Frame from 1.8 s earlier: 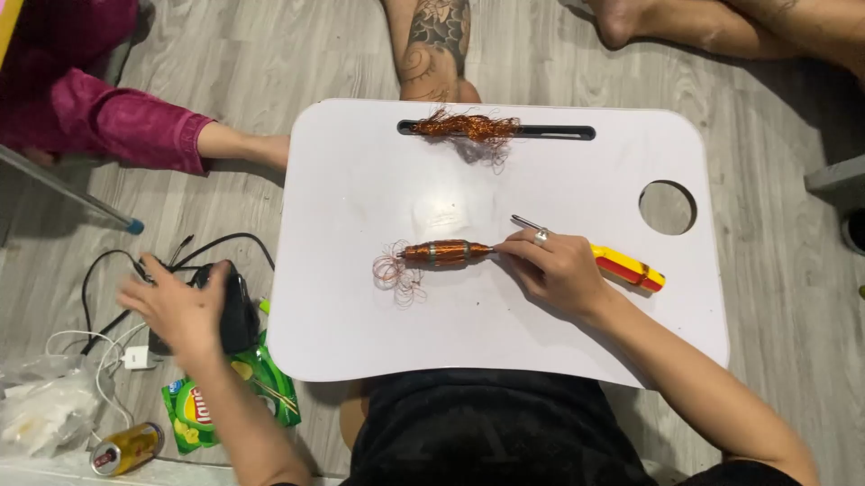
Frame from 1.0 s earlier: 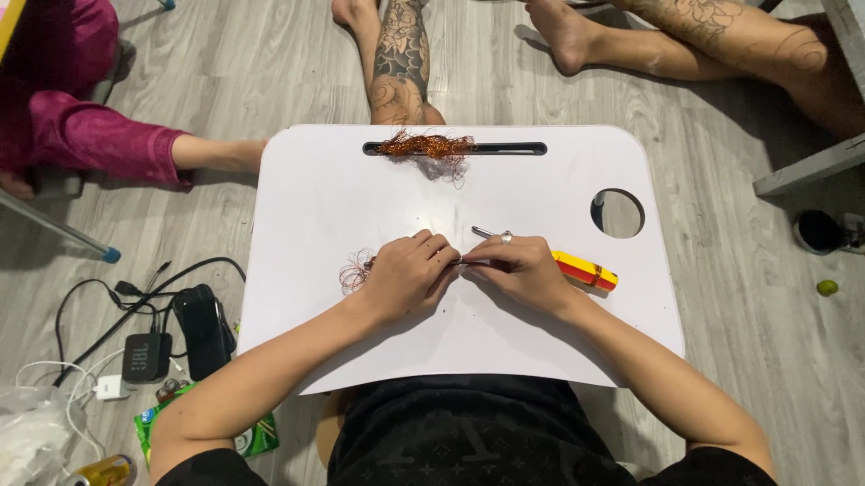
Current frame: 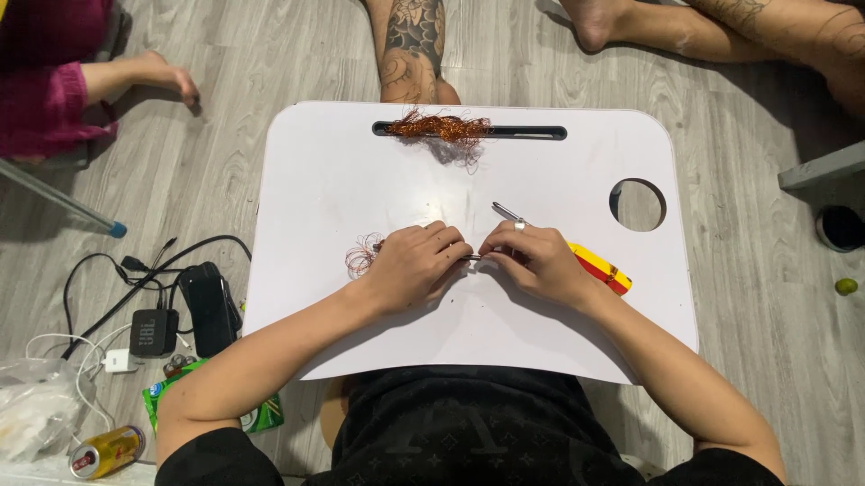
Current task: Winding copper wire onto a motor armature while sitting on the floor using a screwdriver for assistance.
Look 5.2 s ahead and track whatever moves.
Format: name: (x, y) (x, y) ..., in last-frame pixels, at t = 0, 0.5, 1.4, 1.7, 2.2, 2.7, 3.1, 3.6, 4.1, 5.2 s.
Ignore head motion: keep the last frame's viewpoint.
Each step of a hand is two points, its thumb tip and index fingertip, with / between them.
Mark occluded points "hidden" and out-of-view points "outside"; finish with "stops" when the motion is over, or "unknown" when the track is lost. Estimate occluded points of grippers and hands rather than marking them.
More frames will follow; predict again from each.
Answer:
left hand: (466, 258)/(462, 256) (465, 255)/(468, 250) (460, 241)/(463, 241) (463, 249)/(466, 252) (462, 253)/(466, 255) (467, 260)/(468, 259) (468, 260)/(468, 253) (465, 260)/(464, 255) (462, 258)/(466, 256) (461, 254)/(463, 252)

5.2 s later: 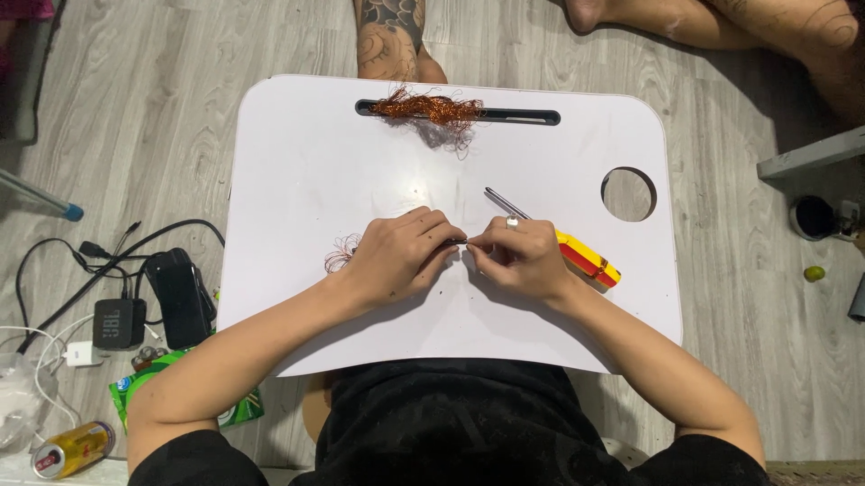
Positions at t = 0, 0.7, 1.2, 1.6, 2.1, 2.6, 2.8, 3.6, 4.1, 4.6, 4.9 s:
copper-wound motor armature: (408, 247) (409, 252) (409, 250) (405, 245) (400, 238) (403, 241) (408, 245) (388, 242) stops
loose curly strand of thin copper wire: (341, 254) (343, 257) (344, 258) (342, 250) (337, 244) (361, 281) (371, 297) (423, 291) (451, 247) (455, 237) (461, 245)
left hand: (456, 241)/(457, 239) (461, 254)/(454, 251) (457, 251)/(451, 250) (454, 246)/(447, 245) (442, 244)/(444, 239) (430, 247)/(443, 231) (417, 248)/(430, 239) (385, 253)/(412, 249) (416, 264)/(426, 240) (436, 257)/(436, 234) (439, 255)/(446, 234)
right hand: (471, 247)/(471, 249) (476, 242)/(473, 244) (482, 240)/(473, 244) (466, 253)/(467, 252) (459, 271)/(459, 248) (452, 277)/(453, 230) (457, 271)/(459, 240) (464, 261)/(465, 241) (497, 241)/(475, 213) (489, 240)/(485, 186) (477, 236)/(469, 217)

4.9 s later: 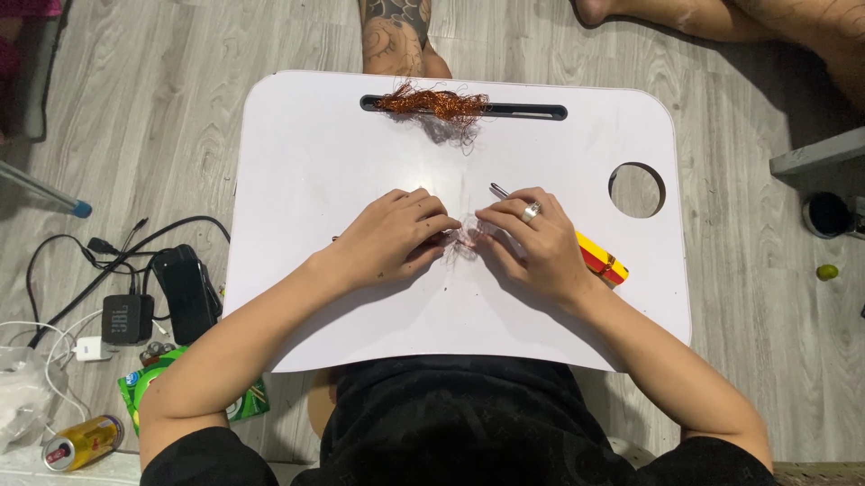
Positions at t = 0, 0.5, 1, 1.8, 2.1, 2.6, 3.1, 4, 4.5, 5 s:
loose curly strand of thin copper wire: (465, 240) (464, 249) (473, 247) (498, 251) (491, 249) (493, 241) (494, 232) (471, 220) (471, 227) (480, 229)
left hand: (443, 250)/(450, 229) (436, 255)/(455, 228) (454, 262)/(458, 231) (464, 275)/(474, 209) (471, 271)/(497, 236) (455, 235)/(466, 224) (475, 258)/(482, 223) (442, 224)/(467, 207) (460, 233)/(475, 203) (468, 243)/(476, 234)
right hand: (481, 231)/(474, 212) (484, 233)/(476, 226) (489, 228)/(490, 227) (510, 213)/(510, 208) (504, 218)/(492, 216) (492, 242)/(485, 219) (483, 242)/(484, 229) (507, 225)/(518, 195) (491, 243)/(489, 220) (491, 246)/(487, 218)

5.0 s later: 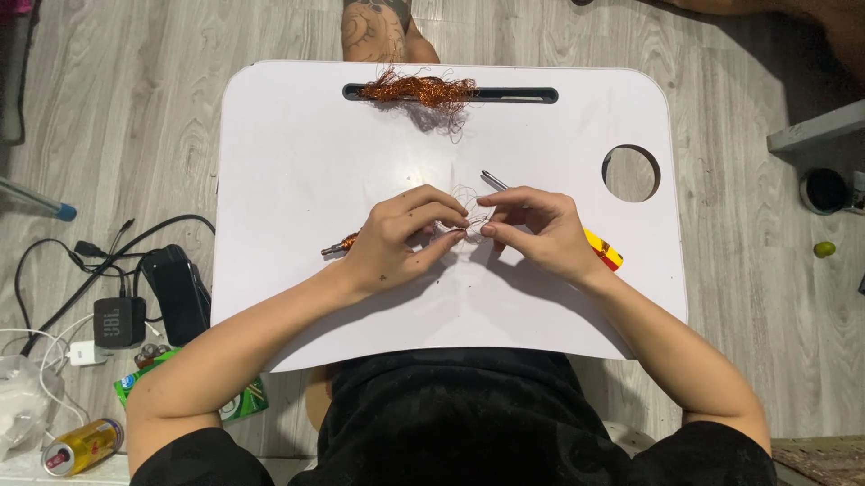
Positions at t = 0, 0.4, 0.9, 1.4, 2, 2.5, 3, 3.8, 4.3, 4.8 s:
copper-wound motor armature: (384, 236) (383, 235) (380, 236) (381, 234) (385, 234) (380, 229) (374, 224) stops
loose curly strand of thin copper wire: (473, 216) (472, 216) (465, 205) (464, 203) (481, 187) (509, 178) (506, 184) (503, 186) (500, 186) (494, 177)
left hand: (461, 231)/(468, 222) (448, 224)/(461, 222) (445, 214)/(455, 205) (446, 217)/(460, 214) (435, 255)/(426, 203) (422, 239)/(425, 211) (415, 245)/(428, 195) (437, 255)/(431, 204) (448, 210)/(451, 205) (436, 189)/(444, 187)
right hand: (485, 233)/(481, 203) (507, 205)/(497, 202) (517, 201)/(511, 199) (480, 230)/(480, 229) (537, 176)/(538, 174) (583, 153)/(575, 151) (584, 155)/(585, 137) (574, 157)/(608, 128) (569, 161)/(596, 133) (566, 161)/(572, 152)

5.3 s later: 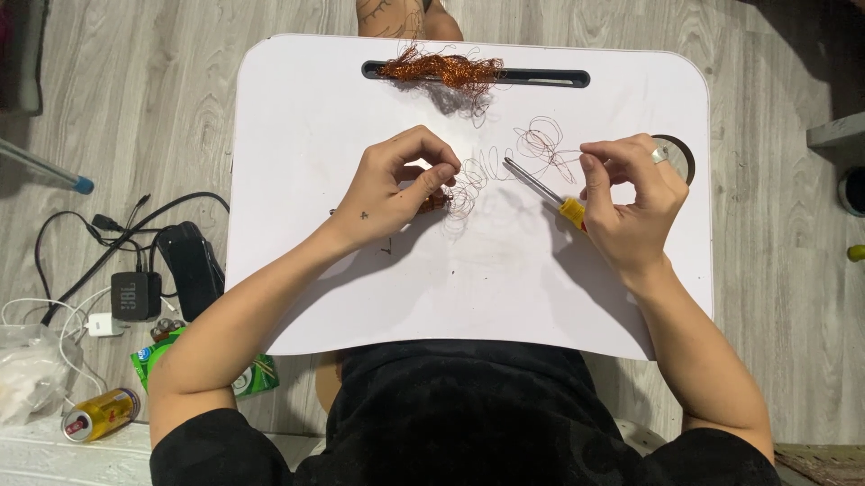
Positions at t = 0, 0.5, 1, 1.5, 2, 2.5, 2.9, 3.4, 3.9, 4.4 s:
loose curly strand of thin copper wire: (514, 162) (516, 163) (511, 152) (507, 168) (506, 175) (509, 178) (510, 179) (514, 184) (520, 147) (518, 166)
left hand: (450, 165)/(459, 168) (450, 166)/(459, 165) (503, 175)/(513, 119) (501, 143)/(501, 137) (485, 134)/(514, 130) (471, 164)/(519, 135) (479, 160)/(525, 131) (479, 200)/(543, 148) (477, 229)/(493, 81) (428, 227)/(441, 216)
right hand: (589, 148)/(583, 147) (594, 150)/(585, 145) (563, 174)/(551, 176) (567, 180)/(566, 176) (566, 187)/(570, 181) (555, 192)/(561, 183) (558, 191)/(561, 183) (513, 241)/(514, 186) (554, 192)/(554, 175) (512, 219)/(500, 218)

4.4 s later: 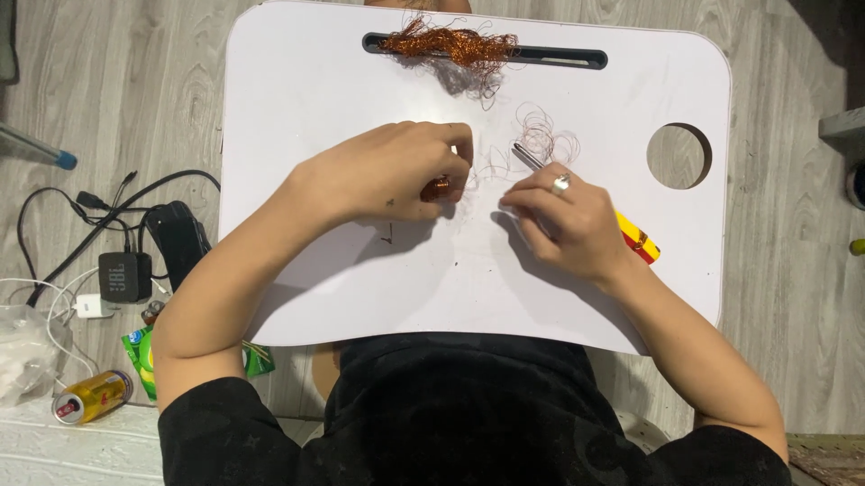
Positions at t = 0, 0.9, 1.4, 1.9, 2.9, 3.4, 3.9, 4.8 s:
loose curly strand of thin copper wire: (527, 146) (529, 126) (509, 108) (496, 121) (497, 138) (491, 153) stops
left hand: (430, 209)/(443, 198) (463, 160)/(479, 131) (466, 122)/(483, 119) (439, 163)/(488, 124) (429, 223)/(435, 199) (429, 219)/(436, 204) (437, 231)/(440, 210) (448, 207)/(441, 200)
right hand: (519, 203)/(506, 201) (505, 200)/(501, 146) (483, 222)/(463, 197) (482, 220)/(459, 191) (481, 218)/(467, 198) (473, 236)/(469, 224) (486, 208)/(490, 212) (489, 221)/(507, 236)

